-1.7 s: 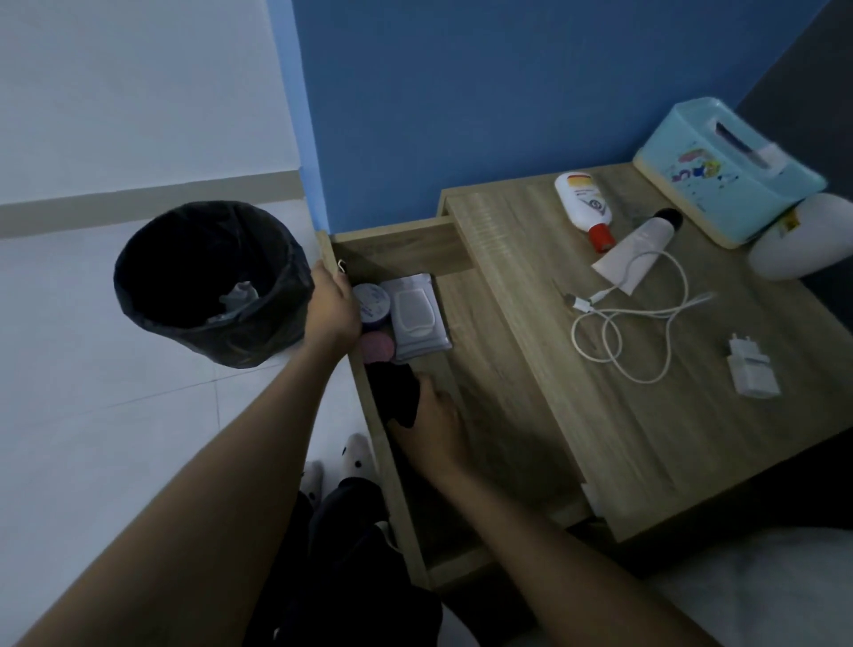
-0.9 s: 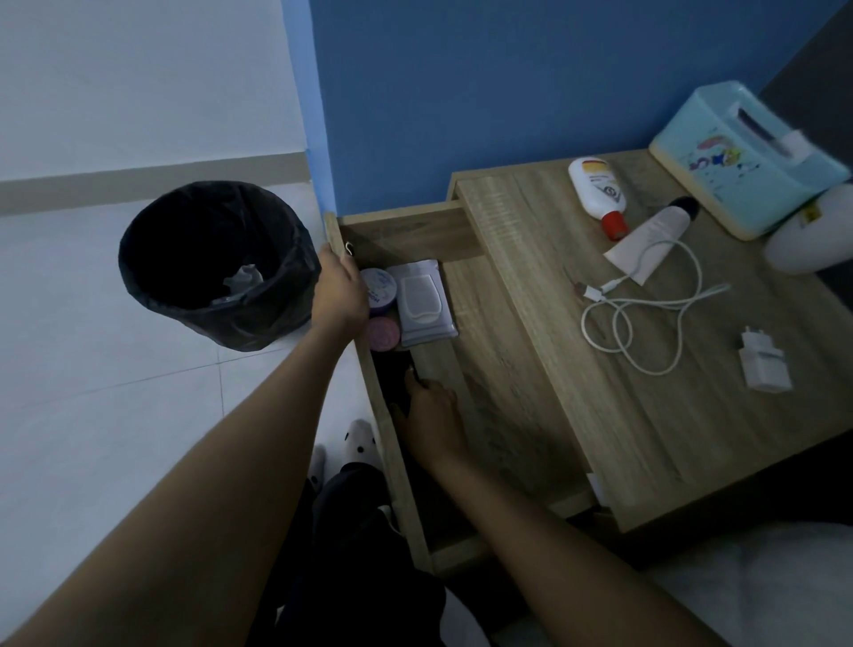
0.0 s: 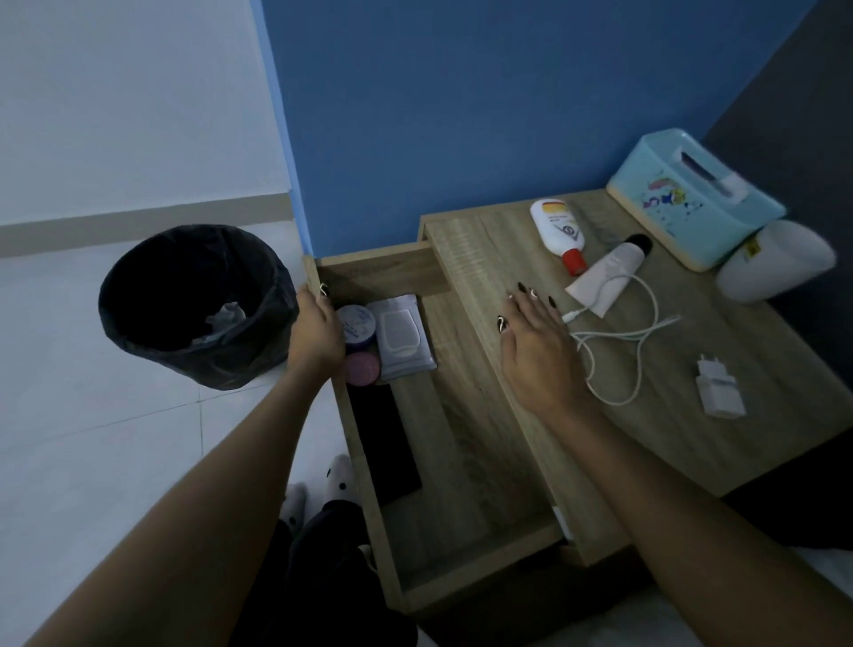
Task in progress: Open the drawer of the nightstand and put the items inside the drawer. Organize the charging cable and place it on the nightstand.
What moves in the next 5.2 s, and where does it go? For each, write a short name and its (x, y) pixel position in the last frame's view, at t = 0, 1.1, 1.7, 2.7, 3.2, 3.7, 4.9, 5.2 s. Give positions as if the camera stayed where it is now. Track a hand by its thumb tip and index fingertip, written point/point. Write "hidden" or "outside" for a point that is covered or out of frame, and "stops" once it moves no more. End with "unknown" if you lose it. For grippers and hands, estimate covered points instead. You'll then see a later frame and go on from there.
wooden nightstand drawer: (426, 414) (468, 393) (486, 402) (488, 392) stops
white charging cable: (620, 335) (620, 335) (620, 335) (609, 313) (598, 343) (654, 308) outside outside
left hand: (322, 294)/(316, 288) (417, 250)/(418, 280) (482, 251)/(446, 263) (488, 257)/(426, 240) (579, 333)/(582, 312) (561, 145)/(576, 157) unknown
right hand: (509, 325)/(512, 300) (512, 328)/(513, 302) (514, 325)/(515, 298) (594, 313)/(596, 288) (578, 364)/(592, 341) (764, 306)/(733, 279) unknown

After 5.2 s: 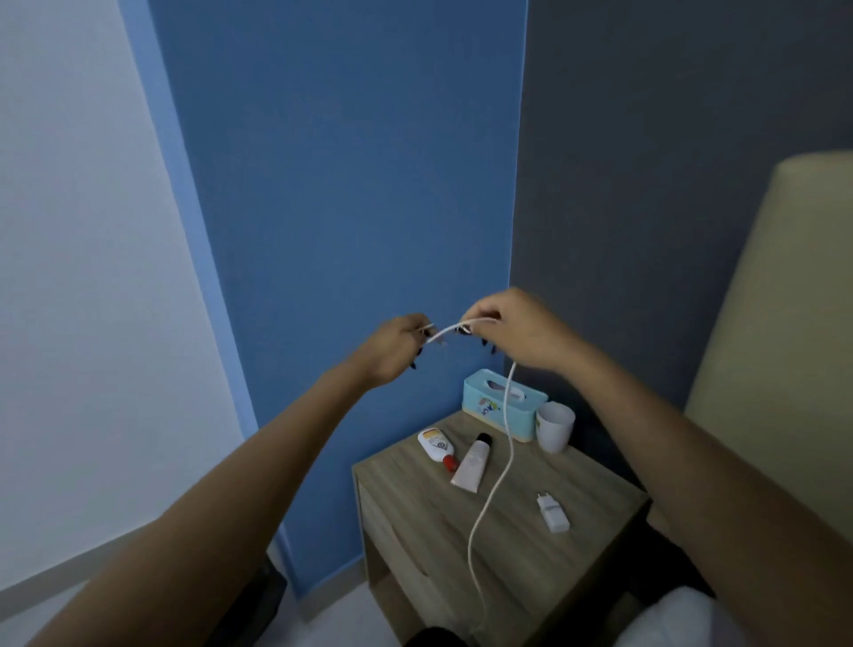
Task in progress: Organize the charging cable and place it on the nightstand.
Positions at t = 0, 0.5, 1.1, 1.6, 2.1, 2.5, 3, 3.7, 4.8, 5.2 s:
white charging cable: (504, 367) (405, 279) (420, 317) (376, 278) (416, 368) (369, 277) (395, 362) (385, 339) (397, 350) (387, 338)
left hand: (421, 330)/(439, 346) (423, 291)/(440, 274) (399, 334)/(393, 375) (383, 286)/(393, 279) (427, 362)/(400, 383) (380, 279)/(400, 280) (397, 337)/(355, 393) (376, 301)/(361, 332) (388, 337)/(382, 352) (366, 323)/(381, 336)
right hand: (470, 320)/(460, 330) (394, 367)/(386, 390) (446, 312)/(437, 317) (401, 357)/(382, 356) (430, 346)/(414, 337) (373, 378)/(355, 381) (442, 335)/(417, 319) (405, 360)/(387, 357) (410, 350)/(404, 354) (426, 344)/(408, 341)

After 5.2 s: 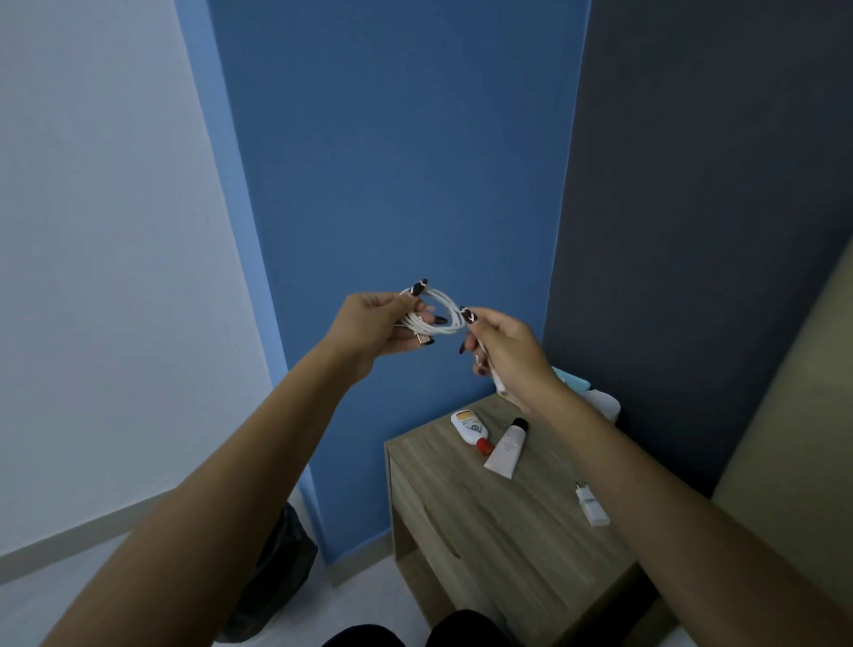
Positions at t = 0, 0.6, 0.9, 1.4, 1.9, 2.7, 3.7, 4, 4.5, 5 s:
white charging cable: (433, 313) (441, 326) (445, 333) (451, 341) (459, 326) (440, 329) (454, 346) (454, 351) (445, 340) (455, 348)
left hand: (413, 297)/(429, 311) (423, 311)/(435, 327) (425, 323)/(437, 336) (430, 331)/(438, 336) (436, 315)/(445, 322) (418, 323)/(427, 327) (428, 329)/(445, 345) (429, 330)/(441, 350) (418, 329)/(434, 337) (438, 344)/(443, 347)
right hand: (475, 322)/(456, 318) (469, 350)/(452, 345) (462, 344)/(455, 343) (464, 349)/(456, 341) (455, 340)/(469, 314) (468, 351)/(449, 338) (468, 362)/(457, 355) (470, 337)/(451, 358) (447, 363)/(443, 350) (460, 358)/(460, 361)

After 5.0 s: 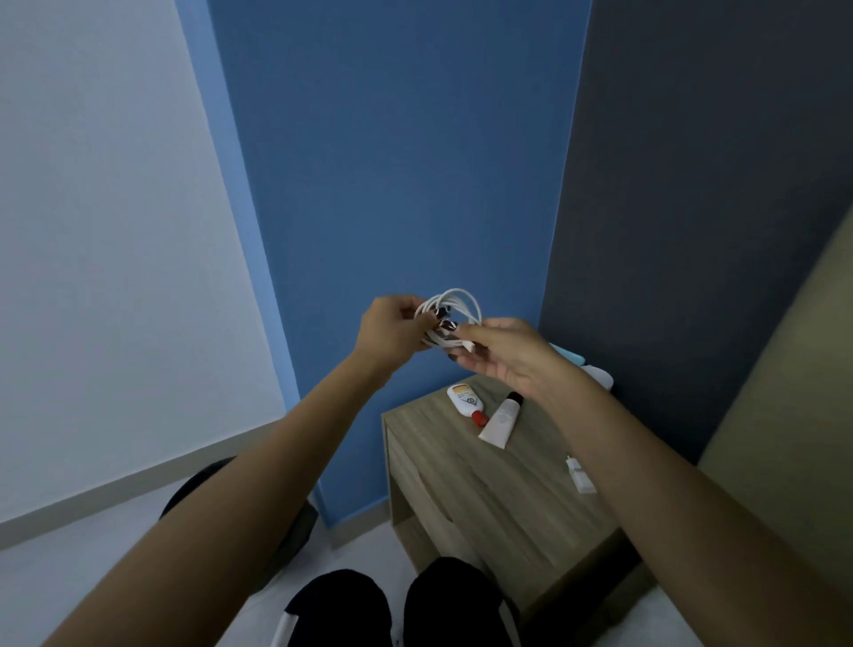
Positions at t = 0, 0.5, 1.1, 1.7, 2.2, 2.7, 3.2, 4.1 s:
white charging cable: (449, 319) (475, 299) (483, 306) (507, 300) (577, 322) (640, 397) (634, 429) (626, 452)
white charger plug: (580, 476) (580, 476) (580, 476) (580, 476) (580, 476) (589, 476) (573, 420) (603, 428)
left hand: (432, 315)/(438, 318) (464, 294)/(470, 299) (458, 301)/(468, 308) (478, 296)/(491, 294) (532, 374)/(530, 377) (611, 487)/(581, 446) (576, 441)/(585, 416) (600, 441)/(593, 421)
right hand: (454, 329)/(455, 332) (482, 309)/(477, 303) (492, 308)/(489, 307) (516, 303)/(517, 299) (587, 325)/(586, 323) (645, 400)/(649, 396) (643, 432)/(655, 426) (631, 439)/(651, 441)

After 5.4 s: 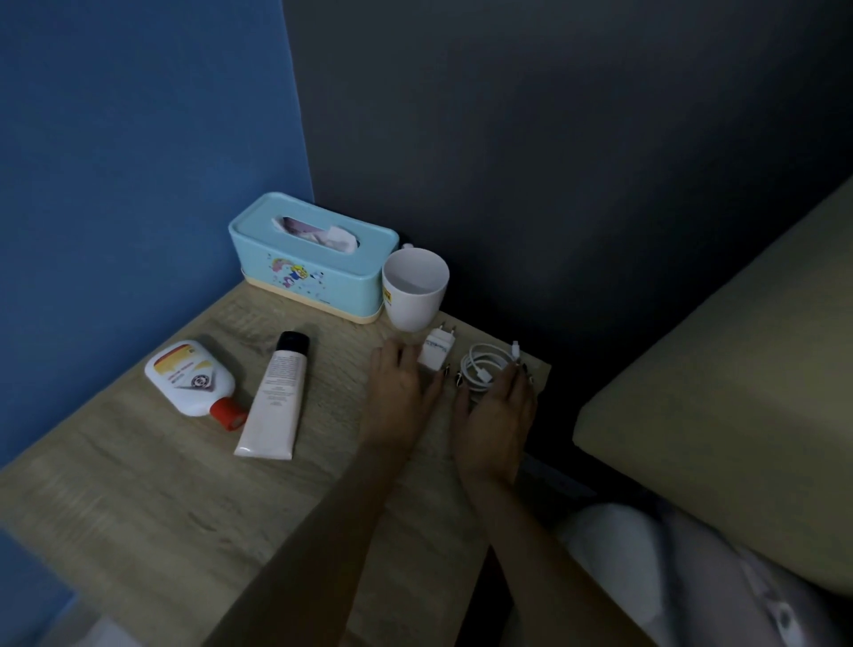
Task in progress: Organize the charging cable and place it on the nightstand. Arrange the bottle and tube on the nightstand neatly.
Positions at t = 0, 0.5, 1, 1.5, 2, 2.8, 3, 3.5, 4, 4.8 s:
white bottle with red cap: (193, 380) (193, 380) (193, 380) (207, 387) (198, 391) (228, 320) (234, 323) (234, 300) (232, 300) (209, 301)
pale pink tube with black cap: (275, 398) (275, 398) (275, 398) (268, 410) (295, 345) (298, 341) (286, 338) (253, 296) (255, 294) (215, 285)
left hand: (437, 375)/(417, 350) (434, 387)/(409, 356) (138, 440)/(142, 406) (185, 404)/(213, 330) (177, 407)/(207, 353) (259, 338)/(214, 314) (263, 350)/(198, 306) (259, 330)/(216, 296) (256, 333)/(211, 295) (237, 344)/(177, 308)
right hand: (464, 384)/(516, 363) (454, 384)/(510, 349) (380, 453)/(381, 414) (300, 389)/(254, 363) (303, 358)/(293, 341) (297, 389)/(333, 351) (302, 377)/(316, 352) (277, 337)/(290, 321) (280, 337)/(296, 321) (290, 354)/(328, 331)

